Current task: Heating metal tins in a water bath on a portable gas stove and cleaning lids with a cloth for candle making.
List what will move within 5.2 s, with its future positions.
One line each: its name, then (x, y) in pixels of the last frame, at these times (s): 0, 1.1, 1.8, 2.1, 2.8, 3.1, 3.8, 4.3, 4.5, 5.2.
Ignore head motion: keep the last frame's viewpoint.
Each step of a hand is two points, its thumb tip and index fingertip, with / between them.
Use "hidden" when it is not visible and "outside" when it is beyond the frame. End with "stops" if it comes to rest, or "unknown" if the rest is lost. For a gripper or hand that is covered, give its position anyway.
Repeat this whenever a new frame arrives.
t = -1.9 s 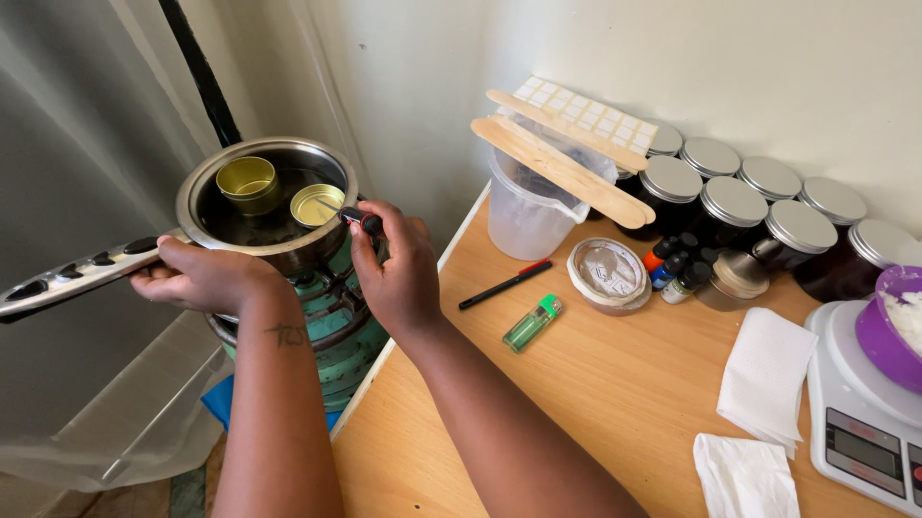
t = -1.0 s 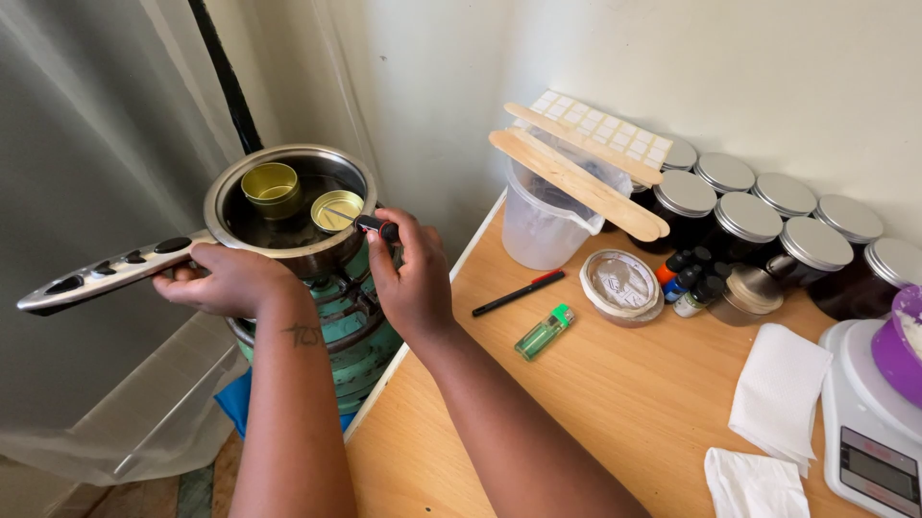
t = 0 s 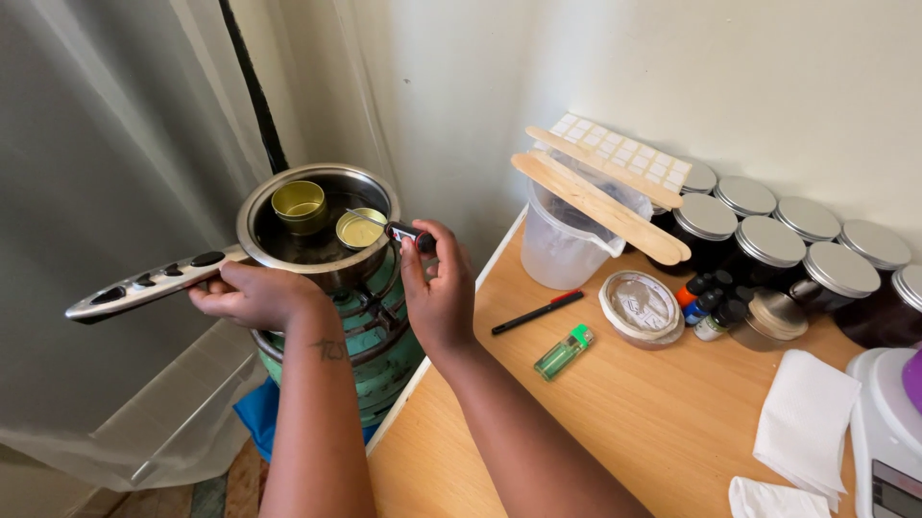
digital probe thermometer: (405, 235) (392, 240) (392, 239) (386, 239) (324, 192) (343, 216) (334, 216) (407, 212) (411, 241) (392, 249)
gold tin lid: (362, 227) (356, 223) (351, 217) (343, 215) (335, 220) (329, 224) (329, 224) (329, 224) (329, 224) (342, 240)
small gold tin: (298, 206) (298, 206) (298, 206) (298, 206) (292, 208) (294, 223) (282, 241) (283, 203) stops
left hand: (227, 260)/(200, 273) (227, 257)/(200, 270) (227, 257)/(200, 273) (224, 258)/(201, 274) (206, 273)/(210, 281) stops
right hand: (407, 243)/(416, 228) (392, 250)/(396, 229) (393, 250)/(398, 229) (390, 251)/(394, 230) (320, 195)/(323, 181) (343, 217)/(342, 205) (334, 217)/(334, 202) (410, 224)/(417, 209) (414, 249)/(422, 233) (395, 257)/(400, 234)

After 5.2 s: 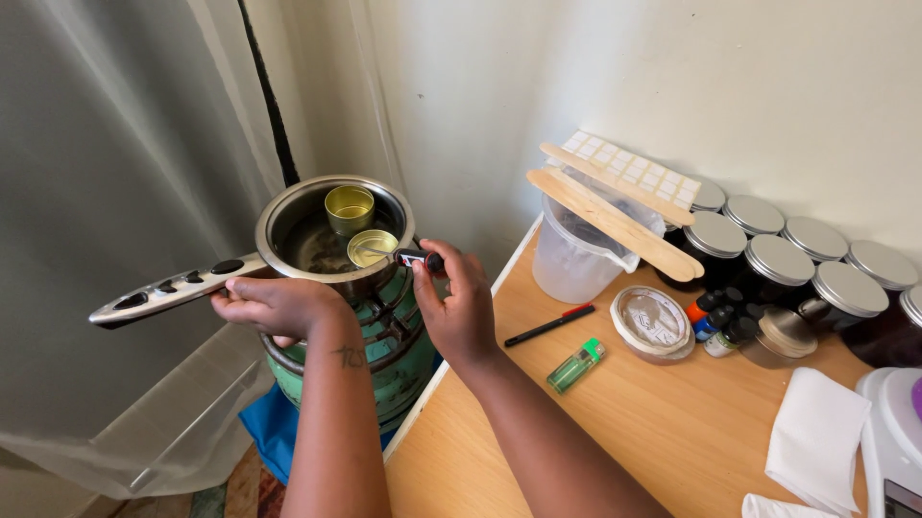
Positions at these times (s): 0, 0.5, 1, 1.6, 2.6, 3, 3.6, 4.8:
gold tin lid: (372, 249) (313, 243) stops

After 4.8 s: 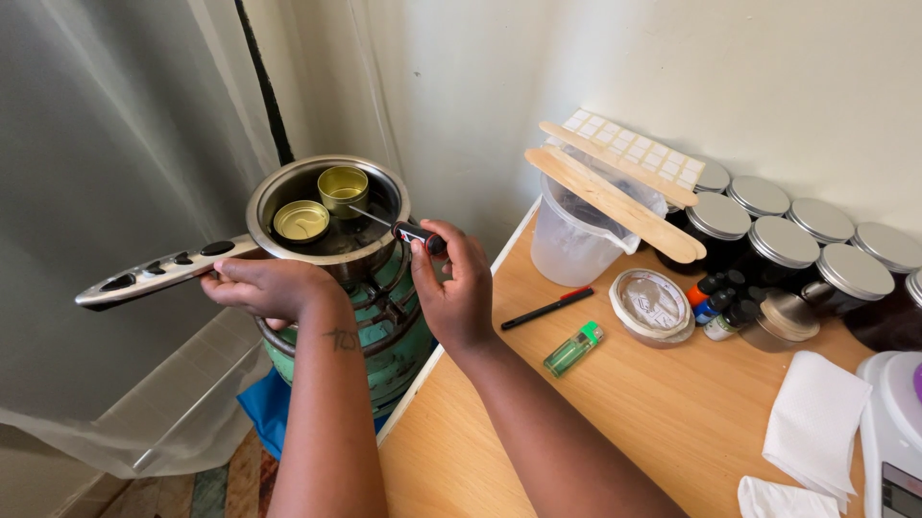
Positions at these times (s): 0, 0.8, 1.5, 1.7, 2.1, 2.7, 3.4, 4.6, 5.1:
digital probe thermometer: (413, 235) (420, 233) (419, 231) (420, 231) (436, 229) (476, 213) (440, 216) (467, 221) (469, 222)
left hand: (214, 266)/(215, 270) (213, 265)/(216, 267) (212, 265)/(213, 269) (212, 264)/(214, 267) (215, 266)/(210, 276) (443, 214)/(430, 210) (443, 221)/(436, 217) (472, 229)/(467, 224) (473, 228)/(469, 223)
right hand: (416, 245)/(421, 224) (425, 242)/(430, 220) (425, 241)/(431, 221) (425, 242)/(432, 220) (445, 243)/(452, 224) (491, 227)/(491, 225) (479, 253)/(473, 248) unknown

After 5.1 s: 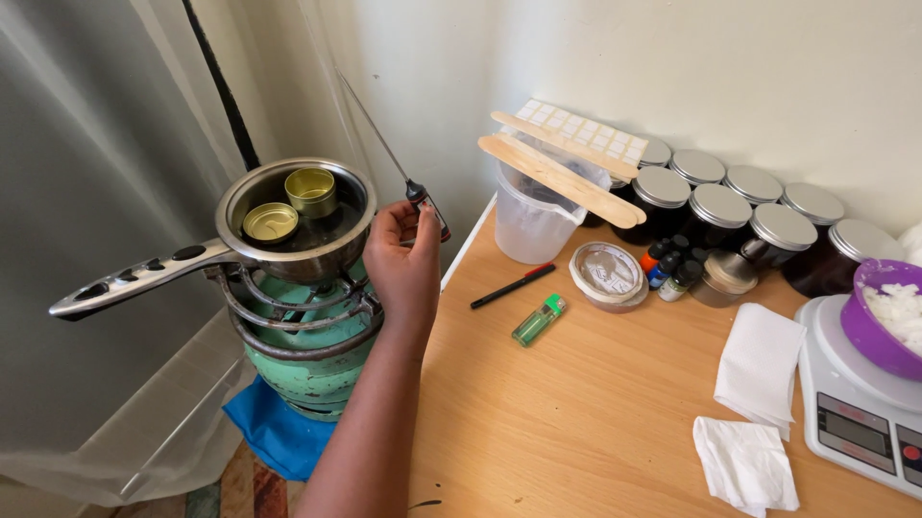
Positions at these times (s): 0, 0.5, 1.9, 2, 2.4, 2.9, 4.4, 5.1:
digital probe thermometer: (424, 206) (408, 205) (413, 201) (411, 201) (401, 201) (368, 213) (320, 206) (327, 222)
left hand: (428, 212)/(424, 208) (412, 211)/(409, 208) (207, 263)/(189, 276) (202, 253)/(179, 273) (204, 261)/(174, 276) (199, 269)/(172, 279) (193, 269)/(175, 276) (226, 200)/(210, 200)

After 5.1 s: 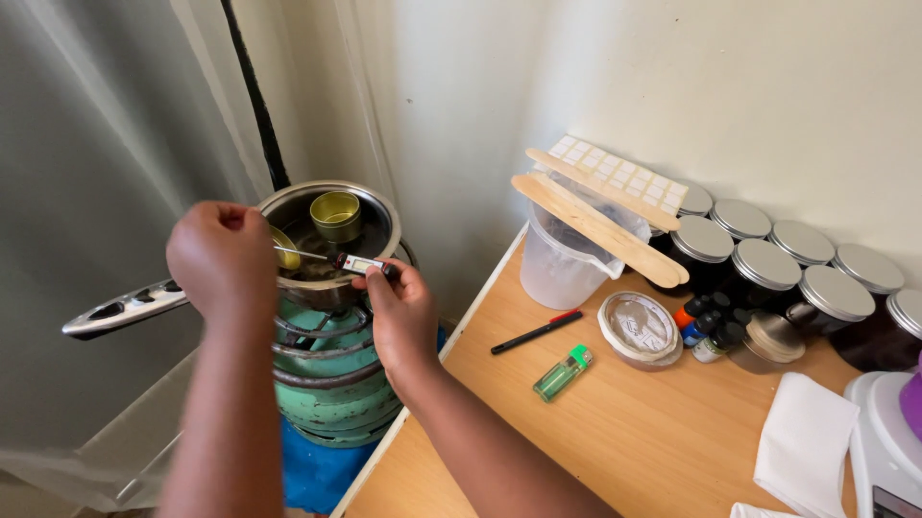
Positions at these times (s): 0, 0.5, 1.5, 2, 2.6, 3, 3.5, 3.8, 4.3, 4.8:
digital probe thermometer: (359, 265) (355, 265) (452, 273) (594, 461) (570, 443) stops
gold tin lid: (284, 250) (275, 248) (348, 231) (387, 222) (692, 417) (707, 428) (731, 441) (721, 444) (708, 435) (713, 433)
crumpled white cloth: (761, 512) (761, 512) (761, 512) (761, 512) outside (767, 468) (759, 436) (756, 429) (753, 442) (769, 467)
left hand: (255, 223)/(240, 222) (265, 235)/(230, 217) (289, 202)/(294, 221) (367, 226)/(361, 234) (663, 421)/(658, 424) (680, 431)/(682, 444) (711, 441)/(688, 466) outside/(744, 401) (768, 516)/(716, 393) (785, 517)/(724, 393)
right hand: (369, 270)/(369, 262) (368, 272)/(366, 264) (463, 286)/(462, 271) (615, 456)/(606, 455) outside/(743, 509) (783, 444)/(762, 430) (789, 420)/(711, 385) (773, 418)/(704, 395) (745, 428)/(696, 394) (781, 443)/(695, 400)

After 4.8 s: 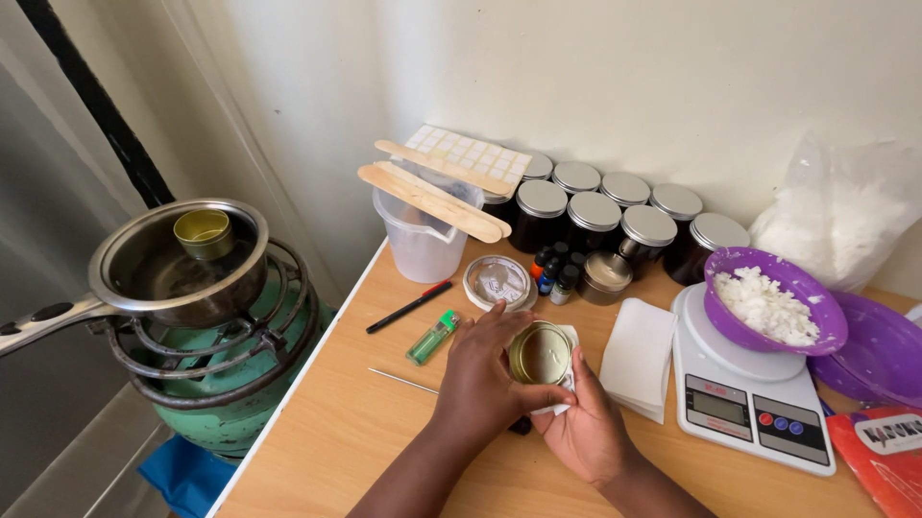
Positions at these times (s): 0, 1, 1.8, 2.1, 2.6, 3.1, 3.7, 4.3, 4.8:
gold tin lid: (540, 354) (556, 370) (549, 367) (538, 358) (527, 380) (503, 367) (513, 373) (516, 374) (506, 368)
crumpled white cloth: (563, 367) (584, 393) (581, 382) (565, 390) (573, 364) (503, 384) (513, 385) (540, 366) (528, 374)
left hand: (574, 403)/(536, 318) (574, 415)/(557, 337) (570, 411)/(550, 334) (577, 408)/(541, 312) (461, 323)/(539, 326) (450, 317)/(516, 322) (490, 319)/(531, 345) (500, 316)/(534, 341) (482, 312)/(523, 333)
right hand: (576, 347)/(522, 330) (580, 338)/(541, 338) (575, 333)/(531, 339) (578, 337)/(532, 332) (563, 372)/(562, 343) (539, 423)/(499, 389) (549, 431)/(515, 391) (572, 408)/(529, 375) (548, 386)/(535, 359)

